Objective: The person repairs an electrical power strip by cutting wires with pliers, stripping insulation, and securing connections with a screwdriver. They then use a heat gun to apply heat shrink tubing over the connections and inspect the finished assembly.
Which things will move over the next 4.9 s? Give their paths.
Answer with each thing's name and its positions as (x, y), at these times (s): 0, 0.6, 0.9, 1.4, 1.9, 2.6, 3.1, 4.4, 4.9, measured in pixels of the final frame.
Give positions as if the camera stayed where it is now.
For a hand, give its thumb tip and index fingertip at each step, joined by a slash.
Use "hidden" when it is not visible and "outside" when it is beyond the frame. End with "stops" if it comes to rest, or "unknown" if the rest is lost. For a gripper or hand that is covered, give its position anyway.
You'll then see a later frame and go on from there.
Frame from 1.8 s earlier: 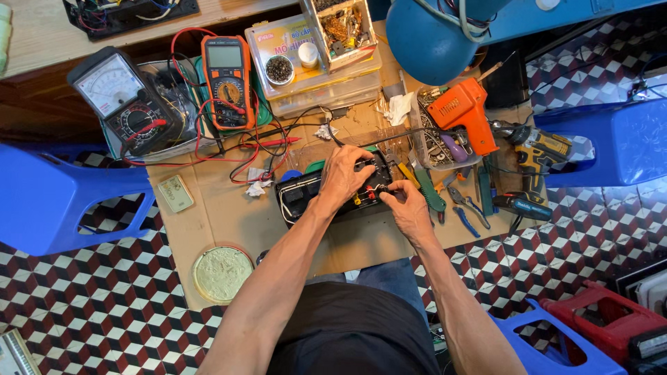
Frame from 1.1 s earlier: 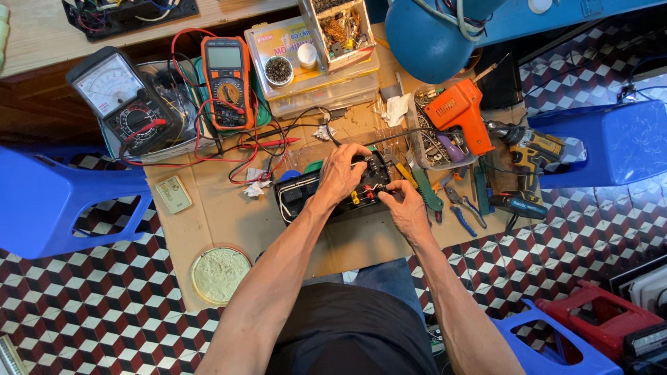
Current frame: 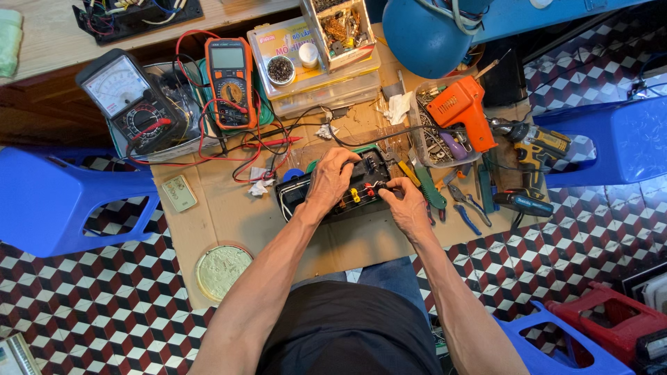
left hand: (350, 165)/(355, 159) (351, 165)/(360, 156) (351, 166)/(362, 156) (352, 165)/(363, 155) (351, 167)/(364, 156) (355, 158)/(354, 153) (405, 262)/(398, 239) (360, 365)/(332, 304) (289, 200)/(276, 196)
right hand: (381, 191)/(387, 187) (381, 191)/(388, 188) (381, 191)/(388, 186) (382, 190)/(389, 186) (383, 190)/(390, 186) (381, 189)/(388, 185) (382, 184)/(387, 182) (379, 188)/(386, 185) (382, 186)/(391, 172)

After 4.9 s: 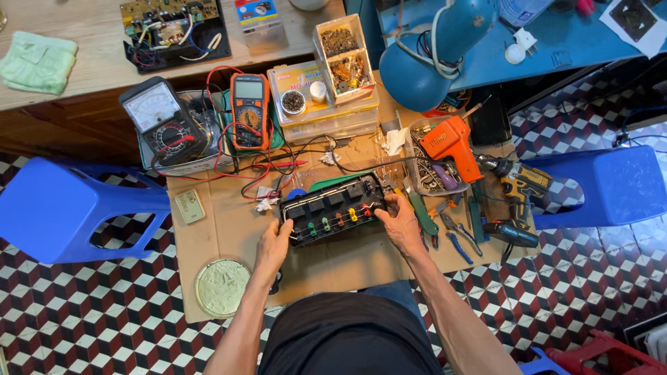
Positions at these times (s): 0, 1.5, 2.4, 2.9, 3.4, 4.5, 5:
left hand: (290, 219)/(278, 217) (277, 255)/(283, 212) (278, 252)/(283, 211) (276, 250)/(281, 210) (278, 252)/(282, 211) (291, 218)/(290, 216) (301, 218)/(292, 213)
right hand: (376, 209)/(384, 197) (376, 212)/(382, 202) (378, 215)/(382, 202) (377, 212)/(381, 201) (379, 208)/(381, 201) (391, 181)/(378, 197) (400, 202)/(404, 194)

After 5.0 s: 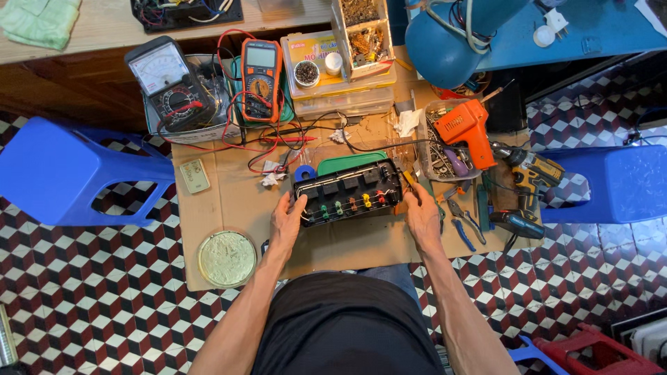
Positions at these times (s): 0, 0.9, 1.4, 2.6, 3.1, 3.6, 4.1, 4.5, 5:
left hand: (306, 199)/(298, 193) (323, 221)/(286, 179) stops
right hand: (410, 192)/(414, 184) (380, 212)/(397, 180) (384, 215)/(401, 186) stops

